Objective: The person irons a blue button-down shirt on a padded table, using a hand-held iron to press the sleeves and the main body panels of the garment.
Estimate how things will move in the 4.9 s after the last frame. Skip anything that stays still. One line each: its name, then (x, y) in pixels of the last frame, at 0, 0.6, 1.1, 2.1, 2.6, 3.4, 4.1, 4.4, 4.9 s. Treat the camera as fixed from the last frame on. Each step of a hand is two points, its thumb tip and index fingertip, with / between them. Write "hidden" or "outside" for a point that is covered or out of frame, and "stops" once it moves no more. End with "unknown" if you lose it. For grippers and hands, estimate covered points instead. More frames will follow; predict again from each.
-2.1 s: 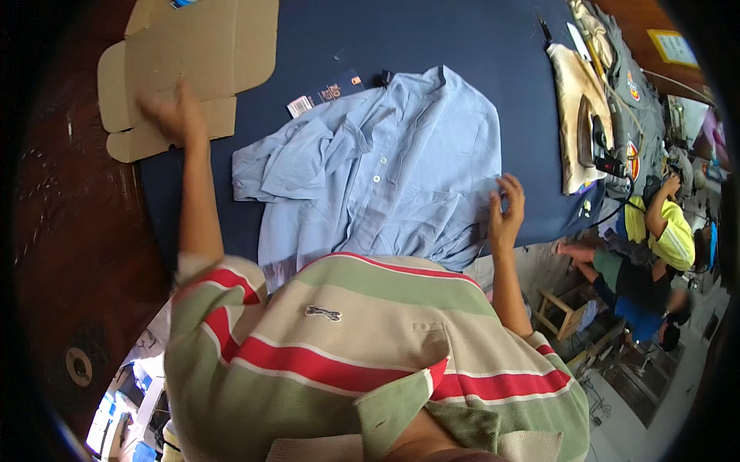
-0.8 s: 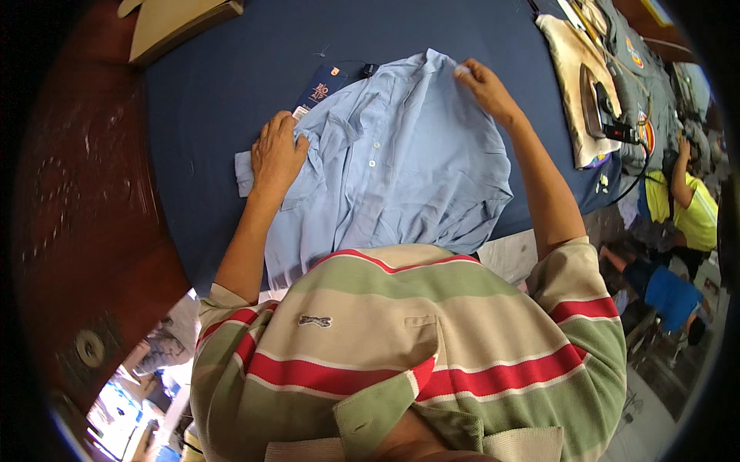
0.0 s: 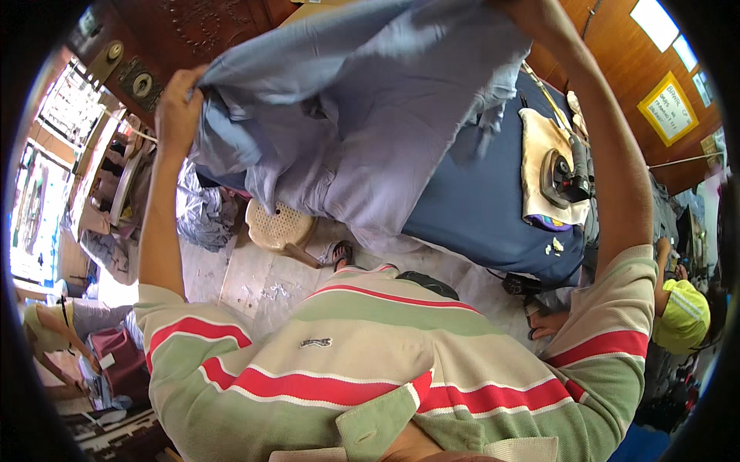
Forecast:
light blue button-down shirt: (353, 110) (344, 112) (336, 124) (336, 124) (340, 120) (338, 120) (345, 120) (351, 127) (358, 128)
left hand: (197, 88)/(204, 69) (170, 20)/(175, 11) (390, 187)/(400, 155) (251, 180)/(251, 177) (376, 106)/(386, 89) (421, 171)/(426, 159) (437, 181)/(440, 180) (416, 99)/(417, 89) (405, 99)/(399, 96)
right hand: (490, 6)/outside (538, 41)/(537, 35) (442, 139)/(466, 128) (513, 142)/(507, 137) (476, 150)/(482, 147) (469, 178)/(475, 183) (476, 137)/(478, 139) (472, 141)/(476, 141) (476, 140)/(482, 148)

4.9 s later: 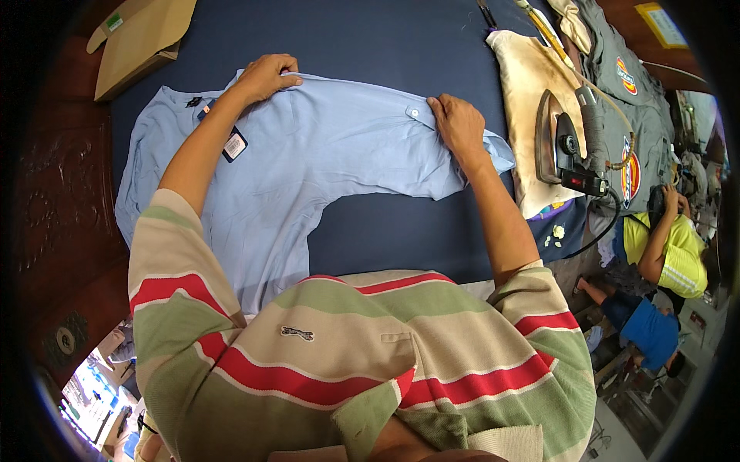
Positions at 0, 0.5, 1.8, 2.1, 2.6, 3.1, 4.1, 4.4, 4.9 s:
light blue button-down shirt: (260, 179) (244, 189) (244, 182) (220, 190) (223, 196) (214, 183) (227, 183) stops
left hand: (300, 81)/(290, 79) (261, 61)/(246, 58) (232, 104)/(218, 95) (334, 108)/(329, 81) (347, 108)/(343, 77) (366, 78)/(361, 74) (377, 182)/(374, 167) (377, 170)/(373, 166) (382, 177)/(379, 165)
right hand: (430, 104)/(442, 111) (379, 123)/(378, 98) (386, 159)/(377, 138) (396, 165)/(392, 141) (405, 167)/(401, 137) (401, 158)/(396, 132) (422, 180)/(425, 172) (428, 187)/(432, 180) (402, 154)/(397, 147)

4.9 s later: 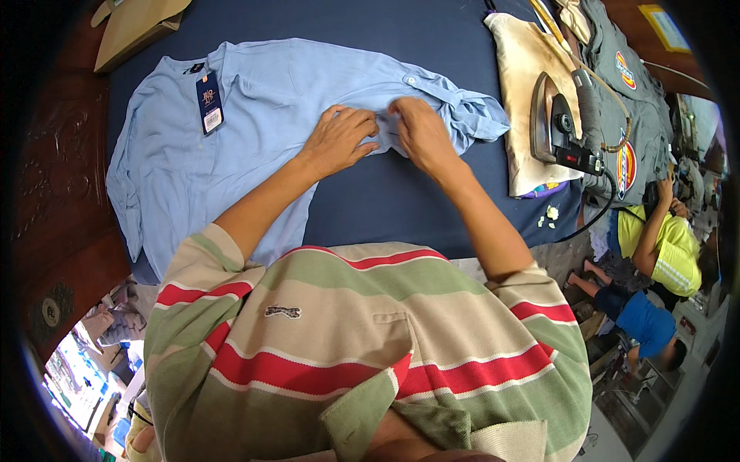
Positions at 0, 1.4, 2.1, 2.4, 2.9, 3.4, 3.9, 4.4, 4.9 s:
light blue button-down shirt: (220, 148) (205, 147) (205, 147) (205, 147) (249, 151) (226, 158) (232, 160) stops
steam iron with grey handle: (561, 124) (561, 124) (563, 120) (457, 102) (363, 107) (340, 66) (348, 85) (391, 105) (401, 98)
left hand: (375, 145)/(373, 133) (340, 79)/(337, 46) (348, 74)/(340, 41) (327, 57)/(337, 35) (315, 29)/(311, 28) (277, 46)/(273, 39) (307, 26)/(301, 23) (329, 33)/(321, 25) (319, 26)/(315, 24)
right hand: (397, 122)/(392, 115) (400, 132)/(395, 100) (574, 108)/(588, 101) (467, 80)/(475, 37) (334, 75)/(371, 63) (313, 23)/(347, 18) (325, 39)/(358, 32) (374, 60)/(404, 51) (392, 53)/(419, 49)

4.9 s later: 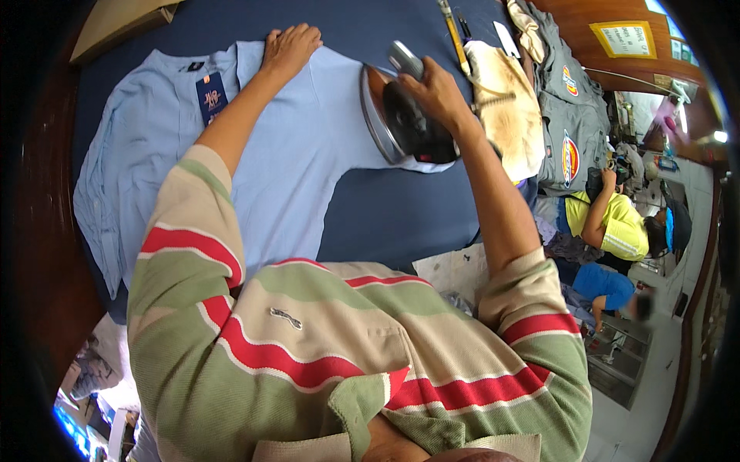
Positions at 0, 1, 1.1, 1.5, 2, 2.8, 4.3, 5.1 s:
light blue button-down shirt: (260, 167) (260, 167) (260, 167) (217, 201) (209, 193) (261, 175) (217, 158) (209, 170)
steam iron with grey handle: (405, 115) (411, 155) (409, 161) (394, 146) (382, 105) (420, 132) (523, 126) (523, 126)
left hand: (318, 40)/(312, 37) (327, 165)/(325, 157) (325, 165)/(321, 158) (319, 171)/(313, 166) (323, 171)/(316, 166) (359, 58)/(354, 56) (387, 105)/(388, 77) (340, 66)/(337, 38)
right hand: (400, 75)/(419, 72) (403, 147)/(398, 120) (407, 159)/(397, 132) (380, 132)/(382, 108) (358, 71)/(371, 56) (427, 91)/(444, 93) (412, 74)/(417, 74) (386, 106)/(389, 77)

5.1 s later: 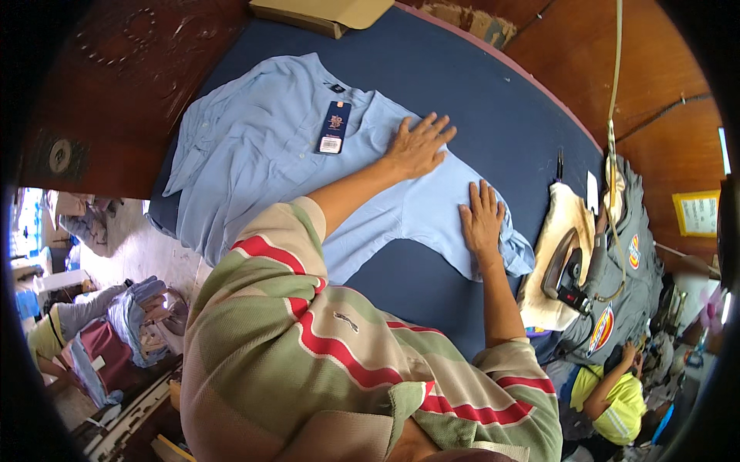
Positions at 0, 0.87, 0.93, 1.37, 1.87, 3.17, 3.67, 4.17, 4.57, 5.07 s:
light blue button-down shirt: (301, 173) (257, 240) (269, 226) (223, 173) (128, 94) (285, 144) (290, 157) (294, 162) (295, 170) (304, 167)
left hand: (442, 155)/(450, 131) (396, 356)/(396, 351) (374, 369)/(376, 361) (51, 191)/(57, 167) (53, 176)/(47, 163) (265, 236)/(259, 220) (245, 230)/(242, 213) (265, 233)/(261, 217) (277, 259)/(280, 239) (389, 188)/(405, 173)
right hand: (462, 208)/(476, 184) (301, 124)/(318, 109) (288, 130)/(305, 113) outside (627, 102)/(619, 69) (482, 217)/(498, 198) (501, 185)/(502, 174) (444, 219)/(453, 209) (464, 267)/(468, 256) (487, 230)/(491, 222)

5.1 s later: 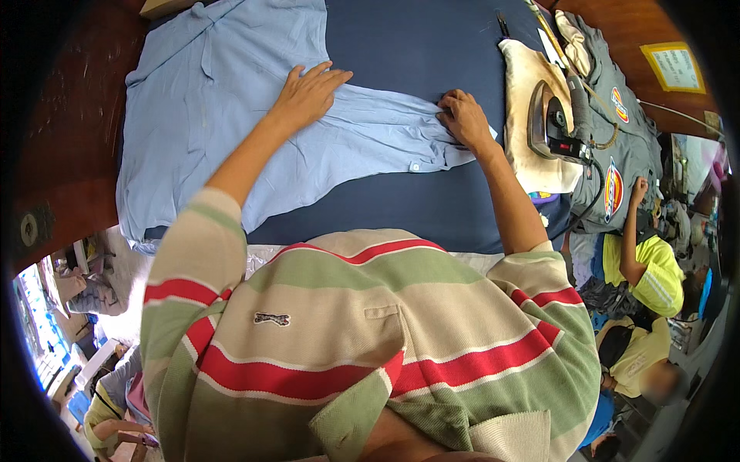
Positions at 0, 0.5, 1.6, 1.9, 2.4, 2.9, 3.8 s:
left hand: (325, 95)/(336, 76) (404, 152)/(416, 137) (330, 82)/(332, 72) (334, 84)/(336, 65) (357, 176)/(356, 135) (350, 180)/(349, 140) (391, 137)/(383, 101)
right hand: (446, 104)/(448, 96) (427, 86)/(429, 79) (417, 113)/(416, 88) (419, 113)/(420, 86) (421, 108)/(420, 83) (390, 131)/(393, 97) (559, 99)/(581, 87)

